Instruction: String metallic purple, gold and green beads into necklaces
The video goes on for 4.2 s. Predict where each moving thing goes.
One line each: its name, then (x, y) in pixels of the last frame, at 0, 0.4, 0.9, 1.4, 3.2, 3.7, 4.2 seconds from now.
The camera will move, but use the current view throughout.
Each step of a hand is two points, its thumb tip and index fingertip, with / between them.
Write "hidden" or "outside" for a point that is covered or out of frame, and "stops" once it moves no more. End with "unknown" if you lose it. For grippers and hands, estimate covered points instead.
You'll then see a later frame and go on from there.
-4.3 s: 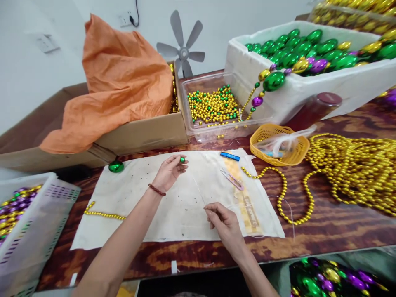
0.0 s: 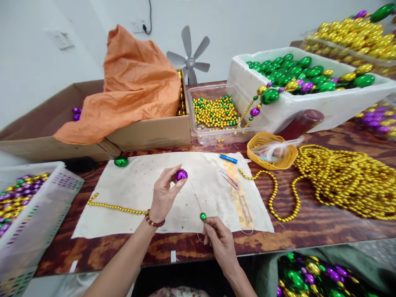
small green round bead: (203, 217) (196, 219) (194, 219) (191, 212) (204, 211) stops
large purple oval bead: (181, 176) (177, 174) (177, 175) (178, 181) (205, 198) stops
long beading needle with thread: (197, 199) (189, 200) (187, 201) (186, 198) (200, 186) stops
left hand: (185, 180)/(183, 168) (178, 175)/(177, 167) (175, 174)/(176, 167) (178, 182)/(177, 172) (208, 127)/(211, 128) unknown
right hand: (206, 223)/(202, 227) (200, 226)/(196, 230) (197, 225)/(194, 229) (194, 219)/(189, 222) (212, 210)/(206, 217) unknown

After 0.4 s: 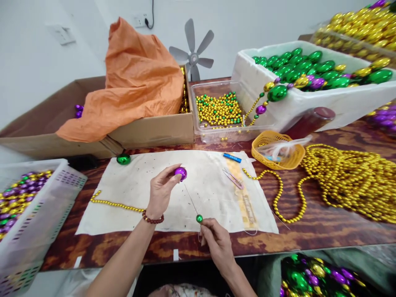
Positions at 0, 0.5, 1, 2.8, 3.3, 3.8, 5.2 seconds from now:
small green round bead: (199, 219) (197, 218) (194, 212) (206, 212) (206, 212) (206, 211) (197, 204)
large purple oval bead: (181, 173) (181, 174) (183, 181) (205, 200) (205, 199) (206, 199) (190, 193)
long beading needle with thread: (192, 200) (191, 201) (189, 198) (204, 185) (205, 185) (206, 185) (185, 184)
left hand: (182, 175)/(180, 166) (179, 173)/(180, 166) (182, 181)/(181, 172) (212, 125)/(214, 126) unknown
right hand: (203, 226)/(199, 230) (201, 225)/(197, 228) (197, 219)/(193, 222) (216, 210)/(209, 217) unknown

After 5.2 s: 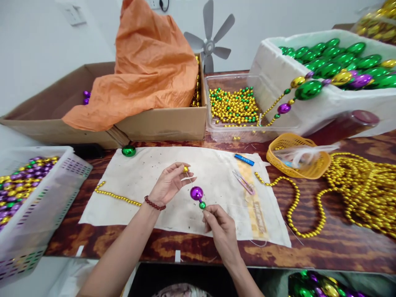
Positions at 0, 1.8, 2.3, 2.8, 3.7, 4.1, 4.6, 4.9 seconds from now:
large green oval bead: (129, 151) (129, 151) (129, 151) (133, 145) (193, 167) (191, 166) (200, 178) (200, 181)
small green round bead: (202, 205) hidden (158, 200) stops
large purple oval bead: (197, 194) (171, 198) (165, 203) stops
small gold round bead: (186, 169) hidden (174, 208) stops
long beading needle with thread: (192, 184) hidden hidden hidden (203, 197) (201, 196) (203, 197) (204, 199)
left hand: (186, 167)/(188, 167) (177, 206)/(180, 208) (161, 183)/(163, 174) (139, 150)/(134, 141) (191, 163)/(190, 155) (188, 162)/(189, 155) (199, 177)/(197, 165) (199, 182)/(199, 170)

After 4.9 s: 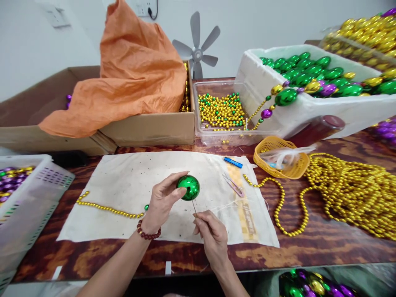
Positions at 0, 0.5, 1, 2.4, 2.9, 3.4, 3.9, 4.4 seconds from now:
large green oval bead: (188, 187) (188, 188) (206, 197) hidden hidden hidden (193, 210) (194, 209)
small purple round bead: hidden hidden hidden hidden hidden (98, 174) (170, 174) (172, 174)
long beading needle with thread: (194, 205) (192, 202) (202, 180) hidden hidden hidden (182, 188) (184, 190)
left hand: (187, 189)/(188, 175) (186, 186)/(187, 177) (205, 198)/(205, 187) (99, 218)/(107, 210) outside/(8, 183) (86, 173)/(95, 169) (169, 171)/(175, 169) (172, 172)/(177, 170)
right hand: (199, 218)/(193, 217) (196, 215)/(192, 209) (206, 212)/(203, 214) unknown

